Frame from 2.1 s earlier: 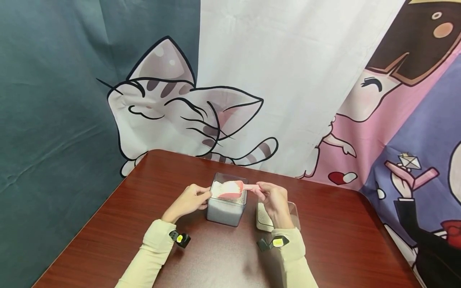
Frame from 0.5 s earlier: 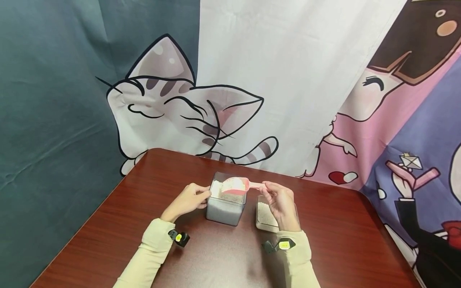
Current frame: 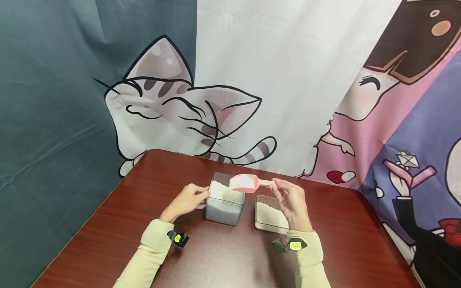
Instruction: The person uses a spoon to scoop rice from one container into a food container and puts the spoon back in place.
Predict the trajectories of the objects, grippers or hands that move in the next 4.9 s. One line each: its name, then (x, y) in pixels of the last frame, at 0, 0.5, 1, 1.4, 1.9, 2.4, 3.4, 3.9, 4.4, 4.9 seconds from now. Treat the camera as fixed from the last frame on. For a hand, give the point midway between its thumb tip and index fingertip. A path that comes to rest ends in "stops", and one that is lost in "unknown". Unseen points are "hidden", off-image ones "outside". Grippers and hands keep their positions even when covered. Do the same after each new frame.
pink plastic scoop: (251, 183) (270, 187) (286, 193) (291, 196) (296, 201) (297, 204) stops
right hand: (276, 181) (295, 184) (312, 192) (316, 195) (320, 199) (322, 202) (326, 203) (325, 200) (322, 197) (318, 197)

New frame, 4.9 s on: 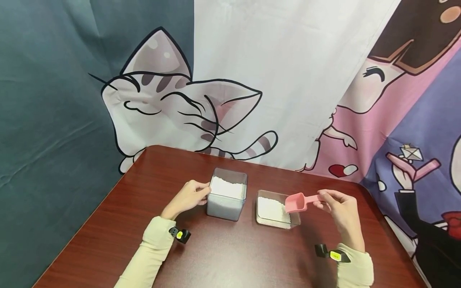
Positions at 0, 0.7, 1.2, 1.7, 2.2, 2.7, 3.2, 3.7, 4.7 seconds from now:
pink plastic scoop: (301, 202) (295, 196) (291, 193) (290, 194) (287, 191) (273, 182) (248, 178) (238, 179) (228, 184)
right hand: (320, 193) (321, 193) (316, 193) (314, 192) (312, 190) (297, 179) (269, 168) (251, 168) (237, 175)

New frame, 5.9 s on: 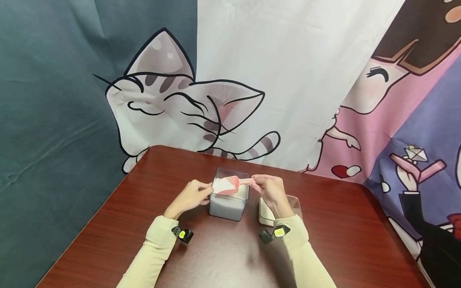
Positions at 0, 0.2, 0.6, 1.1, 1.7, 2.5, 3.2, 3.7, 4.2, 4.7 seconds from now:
pink plastic scoop: (233, 185) (234, 184) (239, 183) (242, 182) (256, 180) (290, 191) (299, 196) (302, 200) (300, 203) (299, 204)
right hand: (253, 177) (256, 178) (261, 179) (263, 179) (279, 178) (315, 190) (324, 196) (327, 199) (324, 199) (320, 198)

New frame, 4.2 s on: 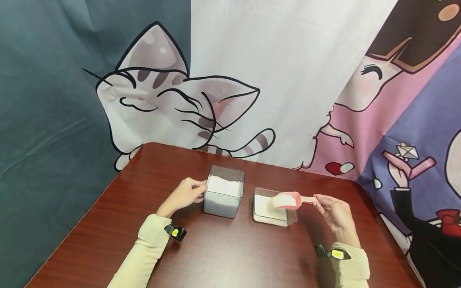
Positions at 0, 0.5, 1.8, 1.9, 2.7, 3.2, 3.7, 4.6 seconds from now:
pink plastic scoop: (295, 200) (293, 202) (292, 196) (289, 194) (267, 184) (249, 178) (241, 179) (225, 184)
right hand: (318, 197) (314, 196) (315, 192) (313, 191) (291, 179) (272, 168) (257, 167) (235, 175)

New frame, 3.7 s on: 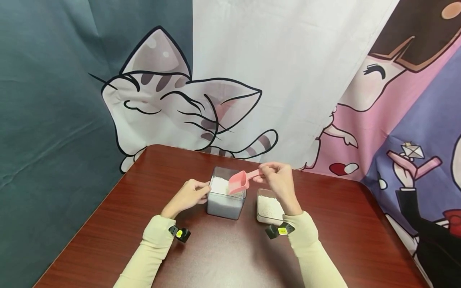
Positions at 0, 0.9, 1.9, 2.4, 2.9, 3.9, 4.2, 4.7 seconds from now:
pink plastic scoop: (243, 180) (228, 185) (227, 185) (228, 185) (232, 184) stops
right hand: (260, 168) (238, 176) (238, 177) (246, 178) (253, 180) stops

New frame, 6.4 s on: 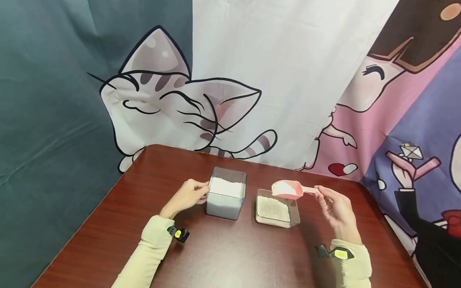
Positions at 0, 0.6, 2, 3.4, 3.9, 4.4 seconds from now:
pink plastic scoop: (295, 190) (306, 197) (310, 202) (304, 200) (300, 195) (297, 193)
right hand: (321, 187) (332, 195) (336, 198) (328, 193) (326, 193) (322, 192)

